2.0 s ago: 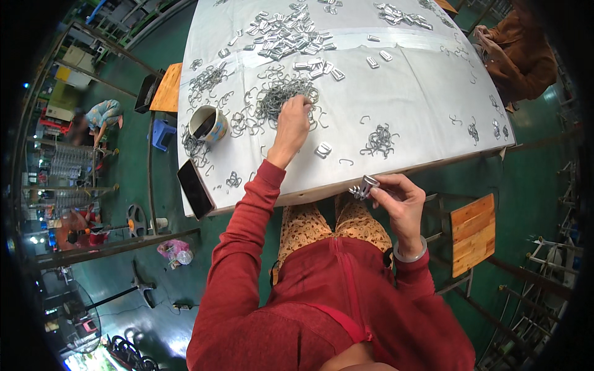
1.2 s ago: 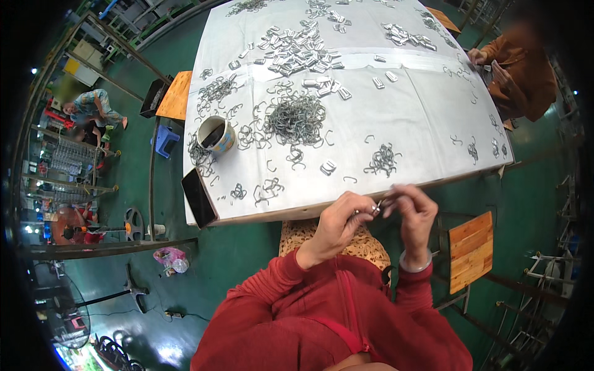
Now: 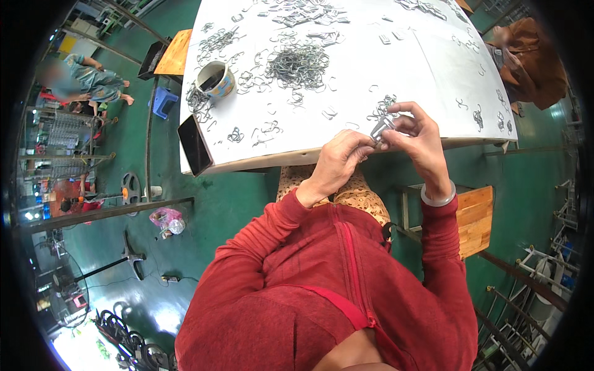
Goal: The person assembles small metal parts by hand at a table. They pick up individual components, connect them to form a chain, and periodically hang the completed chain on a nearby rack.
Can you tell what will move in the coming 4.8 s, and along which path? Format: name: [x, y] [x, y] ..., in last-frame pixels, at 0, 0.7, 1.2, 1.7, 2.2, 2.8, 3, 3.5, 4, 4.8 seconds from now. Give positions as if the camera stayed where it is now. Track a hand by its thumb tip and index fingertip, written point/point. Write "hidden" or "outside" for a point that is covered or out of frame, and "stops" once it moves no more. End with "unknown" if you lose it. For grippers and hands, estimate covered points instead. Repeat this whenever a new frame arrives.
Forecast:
chain of linked silver metal parts: [369, 148] [367, 144] [364, 147] [373, 144] hidden hidden hidden [375, 129] [359, 152] [353, 167]
silver metal buckle part: [381, 129] [375, 135] [372, 138] hidden hidden hidden hidden hidden hidden hidden
silver metal buckle part: hidden hidden hidden hidden [340, 36] [372, 56] [381, 100] [382, 121] [380, 136] [371, 147]
left hand: [367, 151]/[369, 144] [321, 94]/[317, 90] [360, 137]/[364, 133] [369, 152]/[371, 144] [365, 164]/[362, 158] [360, 161]/[359, 154] [363, 154]/[360, 148] [370, 152]/[368, 143] [330, 69]/[328, 68] [309, 64]/[311, 59]
right hand: [386, 135]/[388, 110] [386, 137]/[381, 127] [383, 139]/[381, 129] [400, 114]/[393, 108] [351, 42]/[342, 36] [372, 61]/[368, 55] [387, 105]/[378, 93] [392, 129]/[388, 119] [388, 137]/[389, 134] [378, 149]/[379, 145]

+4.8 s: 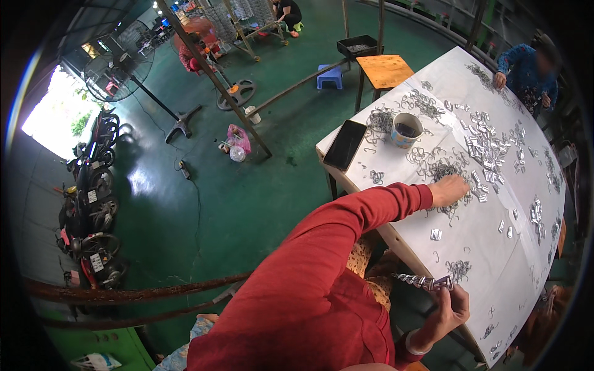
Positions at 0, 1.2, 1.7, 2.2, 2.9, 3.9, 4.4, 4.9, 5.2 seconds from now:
chain of linked silver metal parts: [422, 281] [421, 282] [418, 272] [430, 275] [422, 280] [422, 277] [433, 274] [443, 287] [423, 270]
silver metal buckle part: [443, 283] [434, 283] [426, 271] [435, 274] hidden hidden hidden hidden hidden
silver metal buckle part: [501, 225] [501, 225] [501, 225] [498, 227] [495, 229] [499, 256] [440, 272] [450, 285] [442, 275]
left hand: [456, 192]/[460, 191] [446, 223]/[444, 221] [431, 256]/[433, 253] [428, 274]/[430, 270] [416, 279]/[421, 277] [415, 279]/[418, 276] [426, 278]/[433, 275] [428, 282]/[440, 270] [422, 210]/[422, 208]
right hand: [444, 288]/[448, 286] [432, 288]/[439, 284] [428, 277]/[433, 271] [431, 280]/[437, 274] [498, 236]/[496, 227] [502, 250]/[501, 248] [442, 277]/[451, 269] [447, 285]/[452, 281] [446, 277]/[451, 274]

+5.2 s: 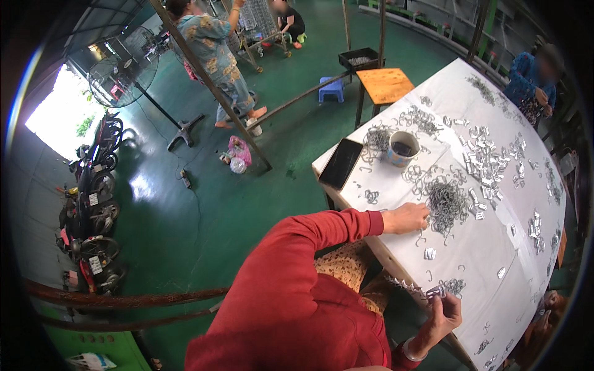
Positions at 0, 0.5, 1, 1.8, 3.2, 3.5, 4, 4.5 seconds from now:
chain of linked silver metal parts: [415, 288] [413, 293] [406, 290] [440, 291] hidden [407, 299] hidden hidden
silver metal buckle part: [434, 293] [427, 299] [419, 299] [436, 298] hidden hidden hidden hidden
silver metal buckle part: [501, 273] [501, 273] [501, 273] [501, 273] [501, 273] [501, 273] [491, 267] [484, 278]
left hand: [417, 228]/[417, 226] [419, 230]/[419, 227] [437, 232]/[438, 229] [433, 295]/[435, 286] [414, 294]/[419, 292] [403, 298]/[408, 297] [411, 299]/[415, 297] [412, 297]/[416, 294]
right hand: [437, 296]/[442, 293] [436, 297]/[439, 294] [433, 296]/[437, 289] [443, 297]/[445, 291] [506, 252]/[511, 249] [508, 263]/[510, 262] [493, 267]/[496, 262] [494, 277]/[497, 271]

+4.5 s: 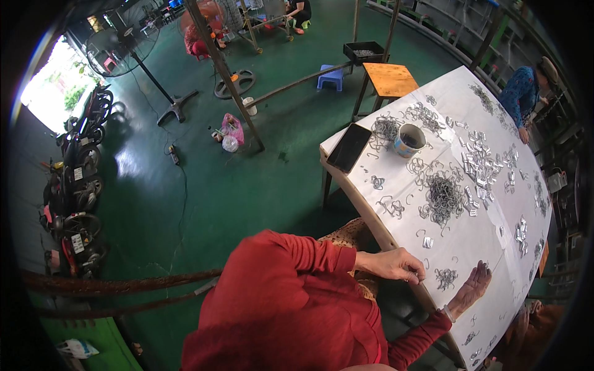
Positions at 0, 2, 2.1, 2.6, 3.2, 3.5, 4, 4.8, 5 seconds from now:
chain of linked silver metal parts: hidden [440, 277] [439, 278] [440, 280] [438, 275] [430, 270] [425, 257] [432, 274] [437, 274]
silver metal buckle part: [484, 267] [453, 279] [454, 279] hidden hidden hidden hidden hidden hidden
silver metal buckle part: hidden hidden hidden hidden [476, 214] [471, 208] [479, 222] [497, 220] [497, 220]
left hand: [414, 282]/[418, 280] [432, 277]/[437, 271] [432, 278]/[437, 272] [436, 273]/[441, 270] [434, 278]/[437, 275] [427, 274]/[430, 271] [429, 259]/[431, 256] [435, 276]/[437, 271] [440, 276]/[441, 271]
right hand: [486, 272]/[489, 267] [440, 280]/[446, 275] [439, 281]/[446, 275] [440, 278]/[441, 274] [482, 218]/[479, 215] [467, 212]/[470, 210] [477, 217]/[480, 215] [497, 220]/[498, 212] [499, 218]/[501, 211]

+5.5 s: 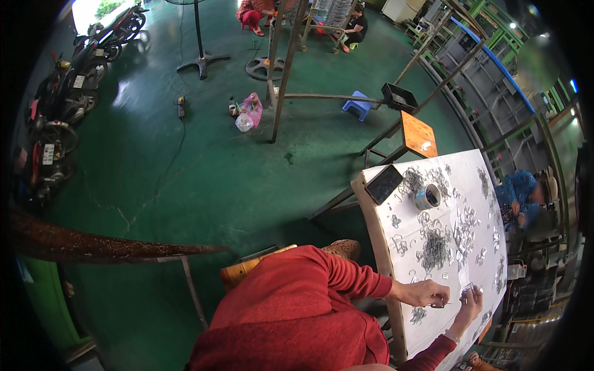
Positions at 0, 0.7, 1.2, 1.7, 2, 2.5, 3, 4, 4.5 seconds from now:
chain of linked silver metal parts: [438, 302] [390, 304] [374, 303] [380, 305] [385, 307] [391, 312] [400, 311] [355, 315] [380, 313]
silver metal buckle part: [468, 291] [427, 308] [420, 308] [426, 312] [432, 318] [437, 323] [438, 321] hidden hidden
silver metal buckle part: hidden hidden hidden hidden hidden hidden hidden [442, 273] [425, 307]
left hand: [440, 304]/[441, 301] [417, 304]/[418, 304] [412, 266]/[416, 264] [412, 248]/[414, 244] [411, 250]/[412, 246] [409, 265]/[409, 261] [444, 303]/[444, 302] [400, 319]/[407, 318] [409, 313]/[413, 311]
right hand: [471, 290]/[474, 285] [428, 311]/[434, 308] [422, 313]/[427, 311] [427, 318]/[432, 315] [431, 324]/[437, 322] [438, 329]/[443, 327] [439, 328]/[444, 325] [443, 273]/[445, 277] [424, 311]/[431, 304]

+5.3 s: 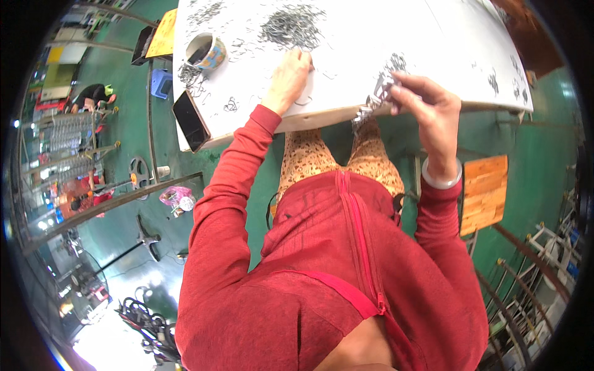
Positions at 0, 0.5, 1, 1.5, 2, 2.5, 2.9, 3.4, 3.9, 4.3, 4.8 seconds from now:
chain of linked silver metal parts: [374, 100] [380, 88] [401, 99] [496, 320] outside outside outside hidden hidden hidden hidden
silver metal buckle part: [383, 86] [406, 86] [525, 171] hidden hidden hidden hidden hidden hidden hidden hidden
left hand: [311, 65]/[311, 57] [399, 86]/[397, 76] [532, 139]/[532, 137] [434, 153]/[430, 151] [403, 113]/[406, 111] [399, 107]/[401, 105] [406, 115]/[407, 112] [276, 190]/[276, 182] [239, 77]/[238, 75] [246, 40]/[246, 38] [245, 35]/[244, 35]
right hand: [396, 91]/[392, 75] [419, 90]/[415, 75] [524, 194]/[545, 187] unknown

